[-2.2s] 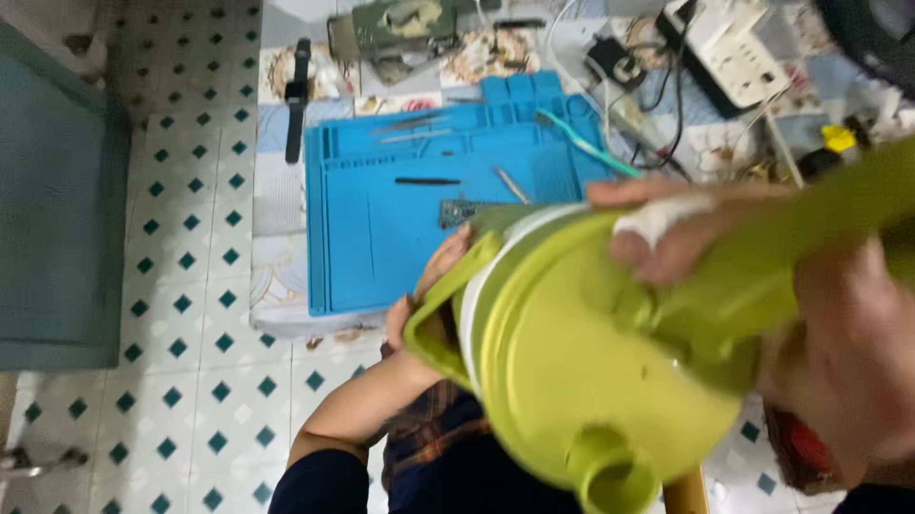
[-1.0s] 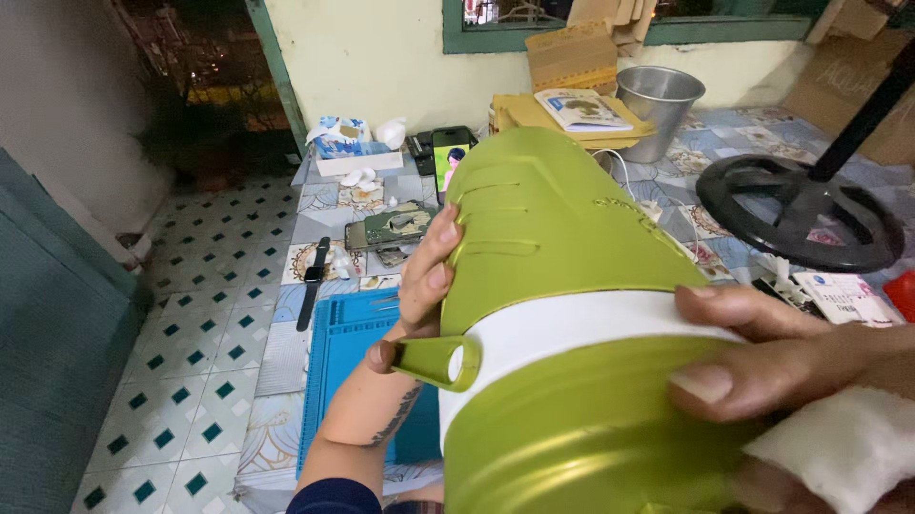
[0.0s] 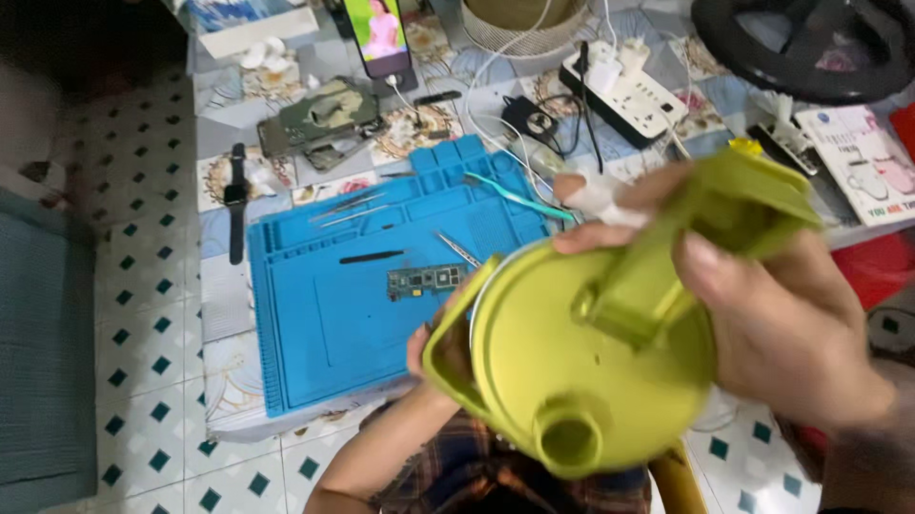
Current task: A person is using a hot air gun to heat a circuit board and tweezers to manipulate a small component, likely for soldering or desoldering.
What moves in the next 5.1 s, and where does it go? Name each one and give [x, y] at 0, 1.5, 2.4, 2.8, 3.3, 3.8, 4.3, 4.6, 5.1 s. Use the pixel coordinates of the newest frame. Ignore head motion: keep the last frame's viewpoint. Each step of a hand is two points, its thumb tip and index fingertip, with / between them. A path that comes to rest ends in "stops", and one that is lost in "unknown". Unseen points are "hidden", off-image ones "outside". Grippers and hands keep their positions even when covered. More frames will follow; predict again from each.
green plastic jug: [589, 343] [716, 73] [686, 138] [686, 138] hidden hidden hidden hidden hidden
phone circuit board: [427, 281] [427, 281] [427, 281] [427, 281] [427, 281] [437, 279] [435, 289] [438, 289] [444, 308]
silver tweezers with holes: [459, 250] [459, 250] [453, 253] [465, 248] [445, 250] [489, 263] [480, 274] [477, 283] [474, 283]
black tweezers: [372, 257] [372, 257] [372, 257] [392, 253] [410, 226] hidden hidden hidden hidden
left hand: [461, 378]/[453, 293] [464, 355]/[434, 334] [428, 344]/[421, 310] [387, 251]/[385, 241] [407, 236]/[411, 217] [442, 301]/[426, 269] [433, 277]/[427, 268] [432, 281]/[426, 277] [446, 305]/[439, 303]
right hand: [693, 243]/[628, 203] [755, 77]/[751, 64] [468, 258]/[472, 253] [478, 246]/[478, 239] [470, 252]/[470, 236] [493, 270]/[484, 262] [466, 282]/[467, 270] [463, 293]/[463, 280] [461, 297]/[461, 280]

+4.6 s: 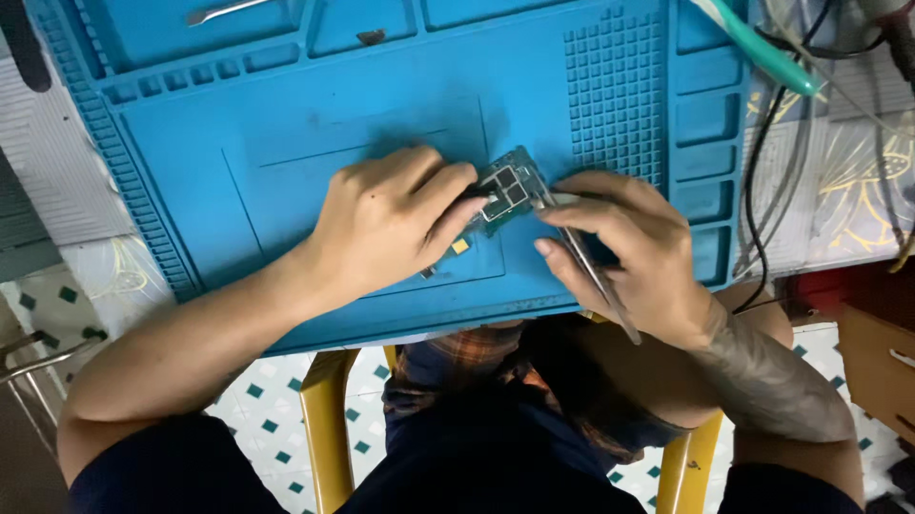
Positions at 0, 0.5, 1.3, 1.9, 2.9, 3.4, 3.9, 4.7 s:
phone circuit board: [486, 204] [491, 235] [489, 240] [489, 240] [489, 240] [489, 240] [489, 240] [480, 241]
silver tweezers with holes: [589, 268] [578, 257] [600, 254] [619, 289] [573, 287] [601, 284] [607, 285] [557, 322]
left hand: [479, 199]/[467, 183] [504, 263]/[487, 241] [470, 188]/[473, 179] [469, 185]/[475, 181] [453, 198]/[461, 218] [470, 200]/[476, 215] [476, 217]/[484, 223] [458, 199]/[462, 174]
right hand: [538, 238]/[546, 216] [532, 237]/[539, 210] [563, 238]/[539, 204] [564, 242]/[558, 228] [511, 254]/[534, 259] [524, 248]/[542, 258] [530, 244]/[549, 257] [490, 325]/[489, 287]

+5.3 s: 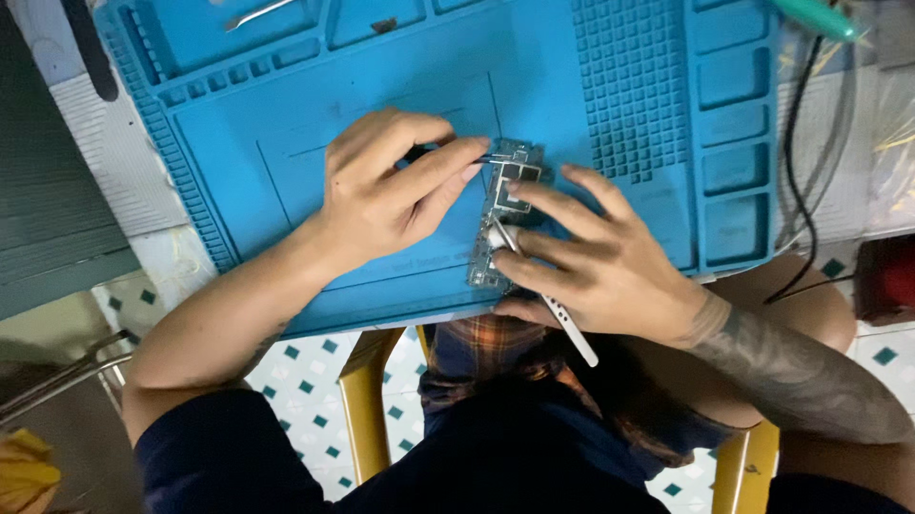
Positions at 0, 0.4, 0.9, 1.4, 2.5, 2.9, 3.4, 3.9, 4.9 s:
phone circuit board: [505, 214] [534, 164] stops
silver tweezers with holes: [545, 293] [636, 274] [627, 232] [618, 241] [595, 257] [597, 261] [602, 251] [587, 271] [592, 256]
black tweezers: [436, 153] [451, 170] [451, 176] [452, 181] [450, 188] stops
left hand: [472, 163]/[486, 145] [489, 182]/[488, 163] [505, 188]/[485, 190] [493, 179]/[473, 187] [492, 186]/[471, 188] [491, 181]/[470, 191] [471, 169]/[483, 188] [480, 170]/[478, 192] [478, 171]/[478, 191]
right hand: [491, 311]/[503, 260] [569, 252]/[558, 220] [566, 218]/[596, 204] [567, 230]/[586, 227] [552, 244]/[575, 253] [556, 251]/[581, 263] [557, 239]/[573, 244] [552, 246]/[583, 265] [550, 238]/[575, 253]

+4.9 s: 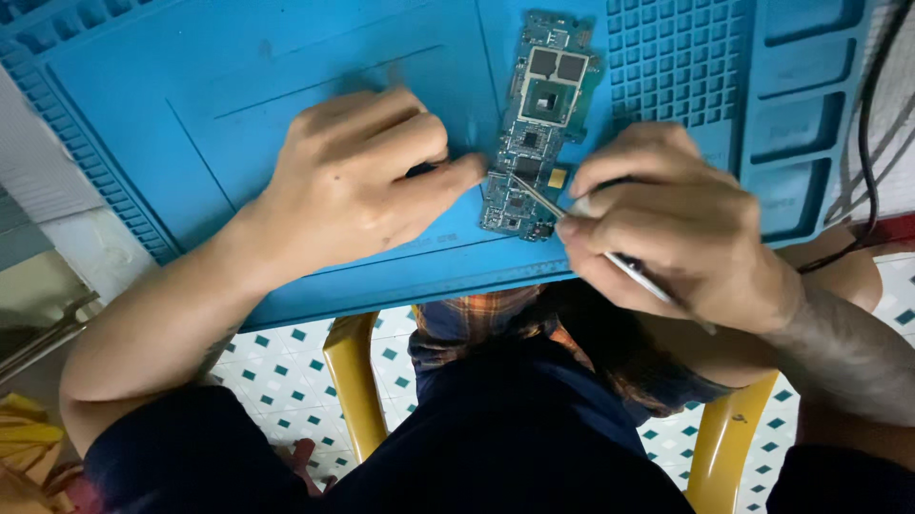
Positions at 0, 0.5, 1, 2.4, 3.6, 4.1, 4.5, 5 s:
silver tweezers with holes: [612, 254] [658, 235] [636, 235] [614, 251] [605, 250] [578, 263] [604, 260] [606, 258]
black tweezers: [427, 167] [428, 166] [427, 165] [449, 165] [478, 211] stops
left hand: [466, 143]/[466, 169] [461, 140]/[470, 166] [468, 145]/[465, 166] [501, 170]/[484, 151] [499, 243]/[511, 158] [506, 239]/[514, 156] [501, 243]/[517, 155] [498, 242]/[517, 160]
right hand: [558, 230]/[590, 250] [582, 229]/[599, 222] [577, 227]/[587, 222] [551, 240]/[576, 234] [559, 236]/[573, 228] [552, 236]/[583, 253] [558, 226]/[580, 245] [557, 235]/[579, 240]

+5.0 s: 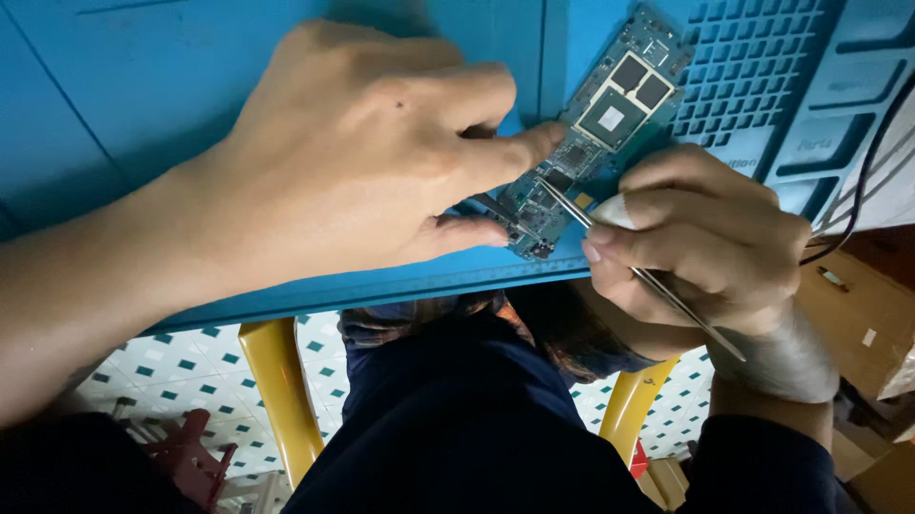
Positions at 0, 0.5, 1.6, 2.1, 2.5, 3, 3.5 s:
silver tweezers with holes: [642, 271] [633, 275] outside outside outside outside [653, 301]
left hand: [500, 235]/[544, 141] [504, 245]/[545, 137] [490, 245]/[541, 139] [494, 245]/[547, 135] [495, 248]/[547, 140] [500, 247]/[551, 139] [496, 257]/[543, 139]
right hand: [585, 239]/[608, 246] [588, 244]/[602, 258] outside unknown

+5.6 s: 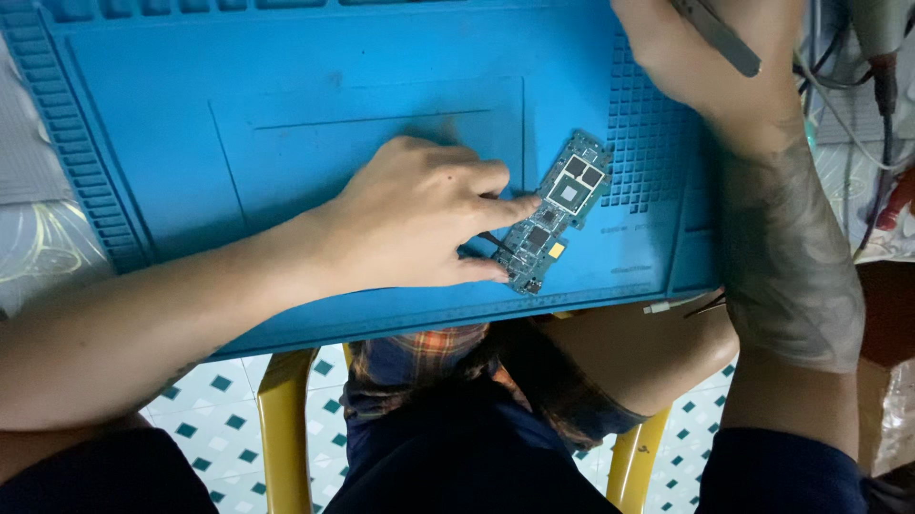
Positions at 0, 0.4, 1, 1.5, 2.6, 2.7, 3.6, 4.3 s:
silver tweezers with holes: hidden [696, 19] [648, 283] [630, 296] [616, 293] stops
black tweezers: [489, 238] [487, 235] [485, 215] [488, 204] [484, 224] stops
left hand: [502, 282]/[535, 202] [503, 284]/[537, 205] [537, 216]/[513, 204] [512, 193]/[496, 216] [492, 193]/[472, 226] [494, 192]/[473, 224] [495, 197]/[483, 222] [492, 194]/[481, 223]

